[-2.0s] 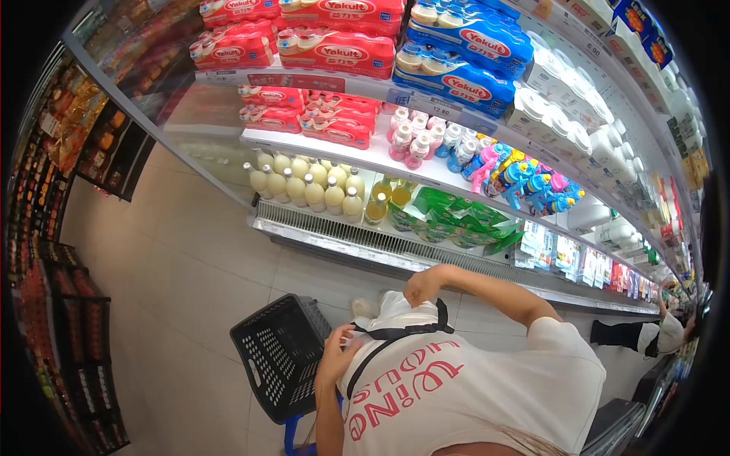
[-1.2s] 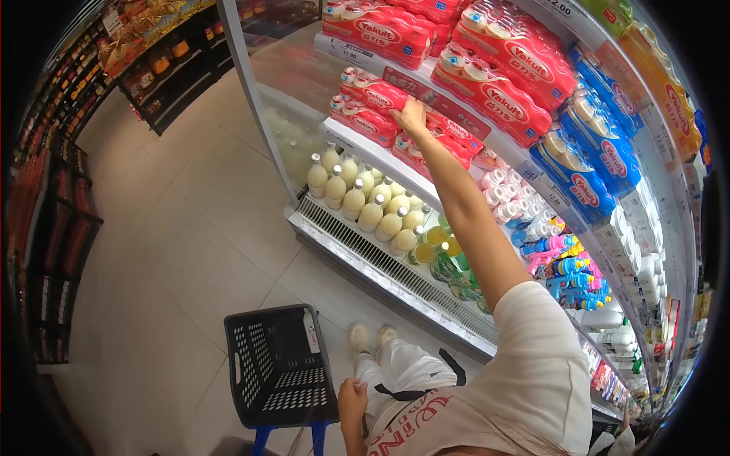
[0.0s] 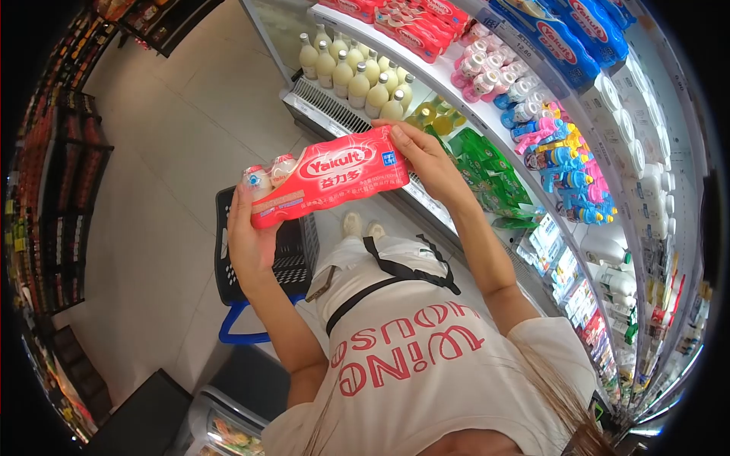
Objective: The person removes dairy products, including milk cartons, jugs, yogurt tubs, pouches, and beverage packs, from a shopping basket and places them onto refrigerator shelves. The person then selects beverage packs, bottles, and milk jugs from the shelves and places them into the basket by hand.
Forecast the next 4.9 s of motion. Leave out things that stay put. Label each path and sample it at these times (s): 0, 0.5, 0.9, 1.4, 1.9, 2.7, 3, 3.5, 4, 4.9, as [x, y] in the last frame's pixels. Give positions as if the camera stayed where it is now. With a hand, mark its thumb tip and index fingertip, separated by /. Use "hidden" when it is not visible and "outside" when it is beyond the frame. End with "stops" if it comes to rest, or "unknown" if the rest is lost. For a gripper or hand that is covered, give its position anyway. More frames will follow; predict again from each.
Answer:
black shopping basket with blue handle: [269, 253] [269, 253] [269, 253] [269, 253] [269, 253] [266, 236] [274, 240] [306, 257] [317, 279] [314, 290]
red Yakult multipack: [328, 174] [311, 238] [277, 242] [287, 247] [296, 250] [332, 282] stops
pink cat-print drink bottle: [479, 88] [479, 88] [479, 88] [479, 88] [479, 88] [479, 88] [479, 88] [478, 86] [486, 101] [422, 292]
left hand: [241, 184]/[258, 171] [292, 276]/[265, 248] [283, 256]/[272, 251] [291, 240]/[292, 249] [309, 248]/[308, 251] [295, 289]/[292, 289] [302, 303]/[296, 299] [352, 319]/[346, 319] [356, 344]/[352, 346] [430, 365]/[425, 330]
right hand: [395, 128]/[374, 126] [349, 213]/[341, 184] [286, 236]/[276, 211] [297, 234]/[293, 216] [299, 233]/[294, 219] [411, 181]/[415, 178] [489, 158]/[492, 154] [485, 75]/[500, 78] [499, 109]/[509, 107] [464, 333]/[452, 323]

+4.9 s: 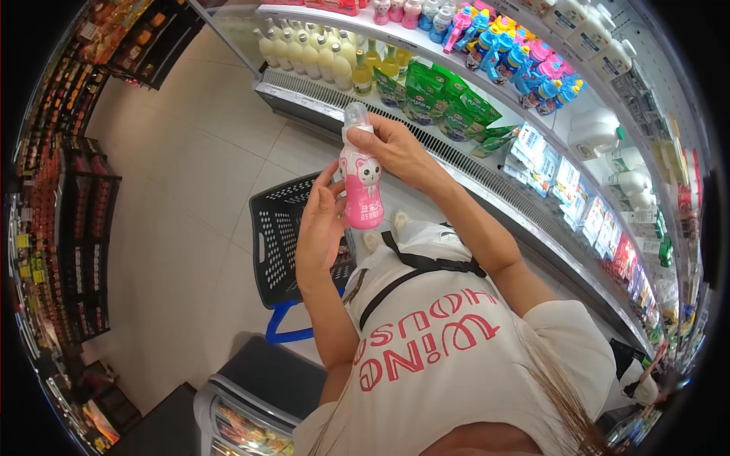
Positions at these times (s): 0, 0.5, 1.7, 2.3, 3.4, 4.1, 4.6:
black shopping basket with blue handle: [291, 242] [291, 242] [291, 242] [291, 242] [335, 239] [356, 269] [342, 269]
pink cat-print drink bottle: [362, 173] [354, 196] [310, 262] [350, 283] stops
drink bottle with blue toy water gun: [538, 96] [538, 96] [538, 96] [538, 96] [538, 96] [558, 101] [543, 208]
left hand: [331, 188]/[332, 165] [360, 191]/[336, 174] [306, 261]/[303, 262] [319, 262]/[315, 264] [374, 295]/[364, 290] [417, 322]/[402, 316] [548, 240]/[543, 221]
right hand: [348, 131]/[347, 139] [324, 183]/[325, 169] [337, 227]/[333, 218] [338, 230]/[337, 214] [542, 117]/[552, 114] [569, 99]/[575, 95] [590, 175]/[569, 174]

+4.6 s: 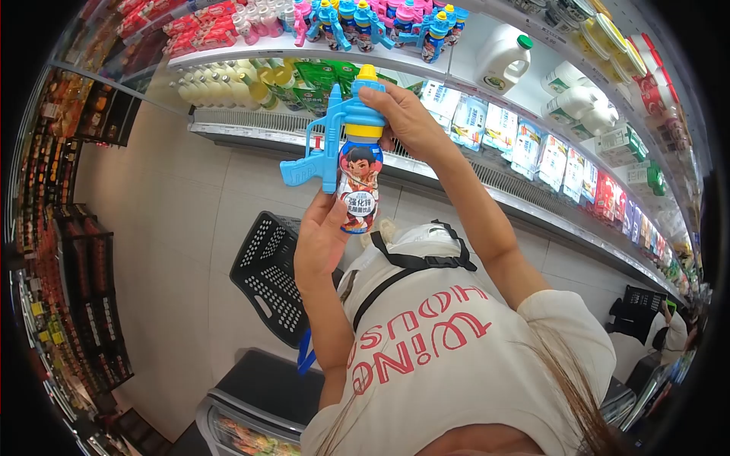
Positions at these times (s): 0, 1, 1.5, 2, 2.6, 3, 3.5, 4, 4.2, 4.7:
black shopping basket with blue handle: [274, 277] [274, 277] [274, 277] [274, 277] [274, 277] [274, 277] [274, 277] [286, 274] [286, 272] [319, 280]
drink bottle with blue toy water gun: [358, 160] [314, 188] [276, 246] [266, 264] [319, 263] [324, 256] [361, 270] stops
left hand: [334, 196]/[350, 175] [309, 230]/[316, 203] [285, 257]/[254, 240] [269, 267]/[260, 269] [314, 263]/[316, 273] [327, 258]/[330, 259] [325, 279]/[329, 288] [335, 310]/[328, 314] [334, 310]/[327, 316] [375, 305]/[371, 311]
right hand: [362, 91]/[354, 106] [285, 120]/[292, 136] [269, 243]/[260, 230] [308, 252]/[306, 237] [322, 265]/[316, 251] [322, 265]/[317, 251] [337, 248]/[338, 240] [443, 228]/[446, 227] [476, 171]/[474, 171] [518, 66]/[518, 61]

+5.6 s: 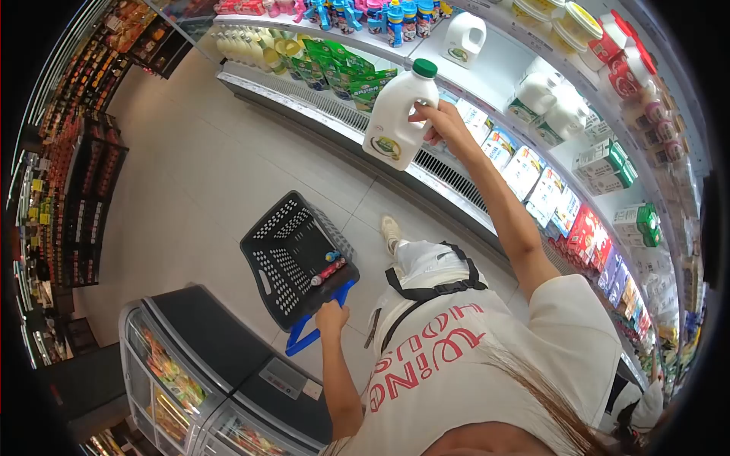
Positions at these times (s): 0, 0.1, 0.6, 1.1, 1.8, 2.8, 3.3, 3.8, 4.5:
black shopping basket with blue handle: [298, 259] [304, 264] [329, 281] [330, 291] stops
white milk jug with green cap: [400, 117] [389, 143] [383, 217] [403, 260] [401, 296] [335, 279] [345, 282] [361, 281] [361, 281]
left hand: [344, 308]/[336, 308] [350, 319]/[341, 317] [378, 352]/[368, 346] [380, 313]/[377, 285] [423, 328]/[377, 302] [337, 280]/[327, 288] [349, 287]/[338, 297] [380, 277]/[377, 273] [492, 253]/[486, 240]
right hand: [418, 102]/[417, 112] [405, 136]/[402, 137] [401, 221]/[395, 217] [423, 242]/[423, 249] [412, 296]/[401, 281] [371, 280]/[371, 267] [369, 278]/[370, 266] [419, 249]/[423, 244] [558, 106]/[563, 100]

